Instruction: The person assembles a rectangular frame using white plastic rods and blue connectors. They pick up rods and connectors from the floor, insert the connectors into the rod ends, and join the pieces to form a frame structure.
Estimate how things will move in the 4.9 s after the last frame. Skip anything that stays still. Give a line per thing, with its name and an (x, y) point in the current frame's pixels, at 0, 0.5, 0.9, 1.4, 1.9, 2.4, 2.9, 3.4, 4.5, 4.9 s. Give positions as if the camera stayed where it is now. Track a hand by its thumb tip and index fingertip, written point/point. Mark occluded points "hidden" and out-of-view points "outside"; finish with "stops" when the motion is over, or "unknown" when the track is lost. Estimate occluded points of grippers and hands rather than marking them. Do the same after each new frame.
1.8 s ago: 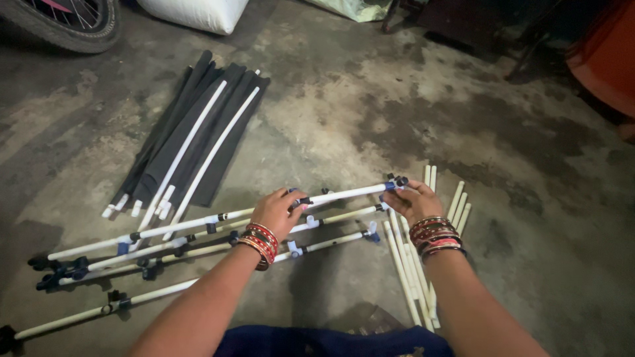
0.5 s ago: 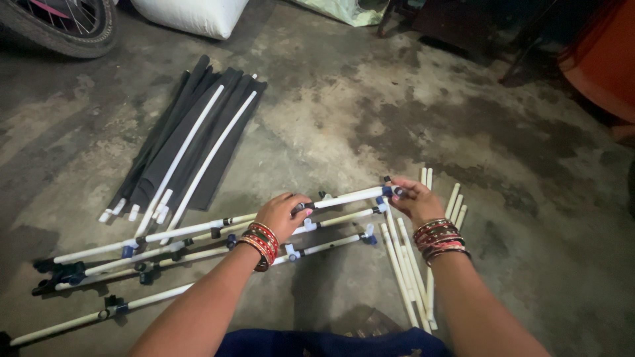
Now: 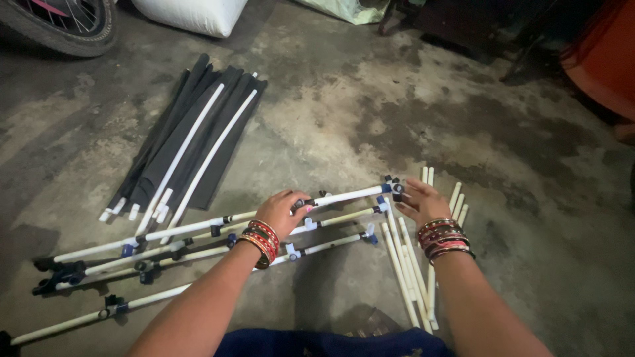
long white pole with connectors: (226, 219) (228, 221) (220, 216) (225, 219) (227, 219) (229, 220) (229, 219) (230, 210) (239, 189) (241, 188)
left hand: (310, 207)/(306, 201) (313, 211)/(308, 205) (302, 203)/(299, 196) (307, 210)/(304, 201) (309, 212)/(311, 202) (312, 214)/(313, 204) (290, 220)/(288, 185) (261, 208)/(264, 200) (254, 187)/(267, 175) (271, 212)/(274, 197)
right hand: (417, 190)/(407, 180) (405, 181)/(393, 183) (441, 169)/(430, 171) (413, 181)/(402, 183) (413, 179)/(402, 186) (397, 190)/(392, 184) (396, 189)/(395, 185) (413, 185)/(408, 185) (417, 218)/(411, 214) (377, 237)/(383, 234)

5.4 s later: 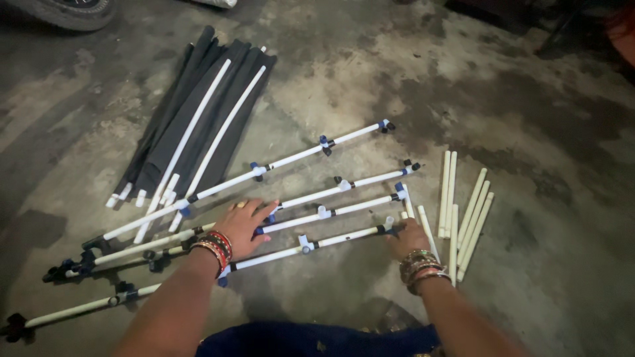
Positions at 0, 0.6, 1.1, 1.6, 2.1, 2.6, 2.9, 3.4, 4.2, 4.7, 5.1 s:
long white pole with connectors: (275, 207) (275, 201) (278, 174) (284, 175) stops
long white pole with connectors: (260, 230) (261, 221) (268, 197) (258, 206) (278, 214) (298, 209) stops
long white pole with connectors: (229, 268) (274, 261) (289, 251) (292, 267) (292, 267) (292, 267) (292, 267) (369, 259) (422, 267) (368, 269) (368, 269)
short white plastic rod: hidden hidden hidden hidden hidden hidden (472, 262) (472, 262) (491, 212) (582, 166) (514, 194)
bunch of short cream rods: (453, 226) (453, 226) (453, 226) (453, 226) (491, 234) (528, 246) (519, 234) (535, 231) stops
left hand: (269, 237)/(277, 200) (280, 224)/(286, 209) (278, 190)/(284, 183) (250, 213)/(251, 199) (271, 216)/(285, 198) (275, 283)/(294, 252) (322, 274)/(330, 244) (359, 252)/(371, 241) (417, 243)/(408, 216) (480, 193)/(470, 183) (389, 183)/(383, 172)
right hand: (386, 236)/(399, 223) (426, 234)/(440, 226) (444, 218)/(460, 217) (396, 227)/(392, 237) (438, 243)/(453, 239) (513, 247)/(526, 243) (502, 260)/(534, 256) (464, 254)/(490, 244) (480, 218)/(487, 209) (532, 177)/(542, 164) (487, 205)/(490, 201)

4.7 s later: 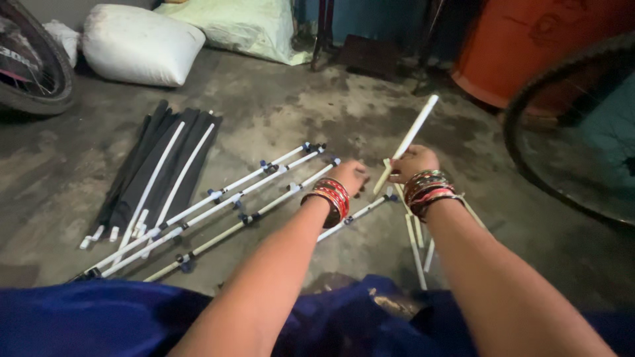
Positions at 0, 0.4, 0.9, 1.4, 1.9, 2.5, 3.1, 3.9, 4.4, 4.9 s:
long white pole with connectors: (249, 220) (246, 217) (239, 222) (236, 222) (236, 213) (238, 205) (249, 187) stops
long white pole with connectors: (321, 236) (321, 236) (321, 236) (321, 236) (321, 236) (321, 236) (321, 236) (321, 236) (291, 228) (283, 231)
short white plastic rod: (405, 145) (386, 175) (370, 185) (372, 188) (382, 191) (389, 207) (363, 199) (350, 213) (356, 220) (357, 185)
left hand: (366, 179)/(362, 175) (310, 186)/(305, 181) (269, 208)/(267, 199) (264, 212)/(266, 204) (259, 212)/(264, 205) (260, 208)/(262, 202) (320, 206)/(318, 195) (327, 240)/(322, 227) (334, 242)/(328, 237) (334, 191)/(343, 187)
right hand: (390, 160)/(395, 153) (378, 190)/(381, 188) (360, 205)/(366, 202) (363, 201)/(368, 200) (373, 203)/(375, 203) (380, 218)/(382, 219) (356, 209)/(358, 212) (385, 223)/(385, 222) (406, 207)/(403, 208) (392, 211)/(394, 202)

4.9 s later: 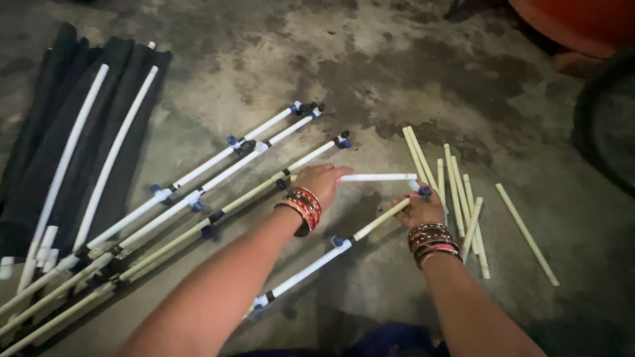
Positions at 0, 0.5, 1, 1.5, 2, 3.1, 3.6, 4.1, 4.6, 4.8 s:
long white pole with connectors: (206, 222) (206, 222) (206, 222) (206, 222) (205, 202) (205, 201) (205, 199) (224, 207) (188, 216) (190, 215)
long white pole with connectors: (262, 301) (263, 300) (268, 313) (274, 328) (293, 313) (286, 317) (291, 316) (289, 317) (308, 316) (310, 312)
short white plastic rod: (373, 178) (371, 166) (374, 167) (373, 166) (381, 174) (380, 172) (379, 171) (368, 174) (386, 176) (383, 173)
left hand: (338, 179)/(350, 172) (336, 156)/(349, 156) (345, 143)/(355, 149) (334, 139)/(341, 120) (314, 139)/(318, 132) (308, 149)/(321, 132) (307, 147)/(322, 133) (340, 164)/(352, 150) (310, 142)/(312, 125) (318, 133)/(325, 116)
right hand: (412, 197)/(415, 183) (408, 195)/(407, 182) (400, 200)/(396, 187) (411, 205)/(412, 204) (417, 214)/(415, 212) (418, 207)/(414, 208) (416, 207)/(412, 209) (405, 208)/(404, 207) (421, 220)/(420, 217) (420, 213)/(421, 209)

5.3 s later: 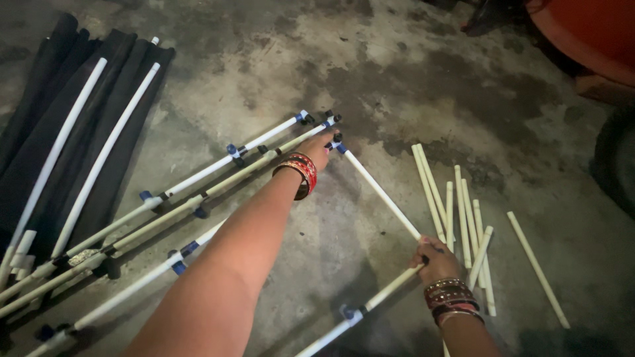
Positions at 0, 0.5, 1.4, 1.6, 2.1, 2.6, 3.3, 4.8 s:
long white pole with connectors: (177, 258) (178, 259) (180, 277) (326, 148) (177, 274) (179, 270) (326, 159) (196, 246)
long white pole with connectors: (304, 353) (303, 355) (303, 356) (301, 356) outside outside outside outside
short white plastic rod: (382, 194) (381, 195) (380, 196) (377, 193) (378, 196) (375, 193) (383, 185) (400, 173)
left hand: (325, 151)/(335, 132) (326, 150)/(331, 133) (322, 150)/(325, 134) (322, 154)/(323, 137) (336, 152)/(332, 135) (334, 152)/(333, 133) (321, 168)/(322, 132) (253, 204)/(257, 192)
right hand: (422, 241)/(419, 237) (419, 239)/(416, 235) (420, 237)/(417, 236) (418, 238)/(414, 237) (421, 236)/(415, 235) (416, 235)/(411, 231) (423, 220)/(415, 220) (402, 236)/(404, 232)

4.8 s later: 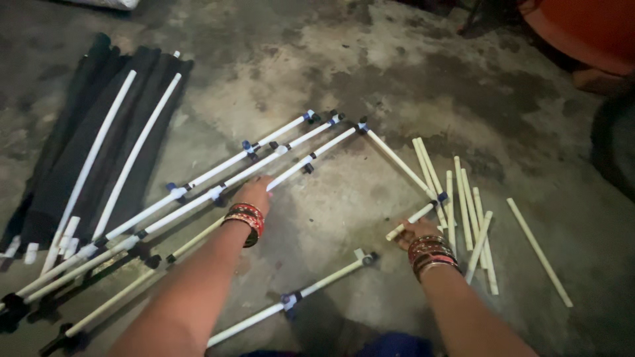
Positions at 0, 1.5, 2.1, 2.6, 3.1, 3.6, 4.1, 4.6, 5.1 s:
long white pole with connectors: (223, 219) (238, 201) (238, 201) (238, 201) (247, 193) (254, 195) (258, 188) (286, 178) (284, 171)
long white pole with connectors: (215, 340) (299, 289) (290, 281) (293, 269) (327, 261) (337, 252) (372, 245) stops
short white plastic rod: (401, 164) (404, 160) (398, 153) (392, 140) (403, 136) (411, 138) (411, 122) (424, 122) (420, 125)
left hand: (268, 194)/(271, 183) (347, 264)/(348, 253) (348, 250)/(357, 238) (347, 230)/(358, 216) (247, 192)/(246, 181) (254, 197)/(254, 192) (263, 190)/(273, 171) (287, 186)/(301, 161) (284, 188)/(299, 162)
right hand: (406, 222)/(407, 219) (400, 222)/(400, 219) (397, 213)/(397, 213) (381, 207)/(381, 210) (402, 202)/(397, 203) (371, 218)/(377, 221) (387, 217)/(404, 200) (389, 192)/(397, 172) (328, 148)/(327, 152)

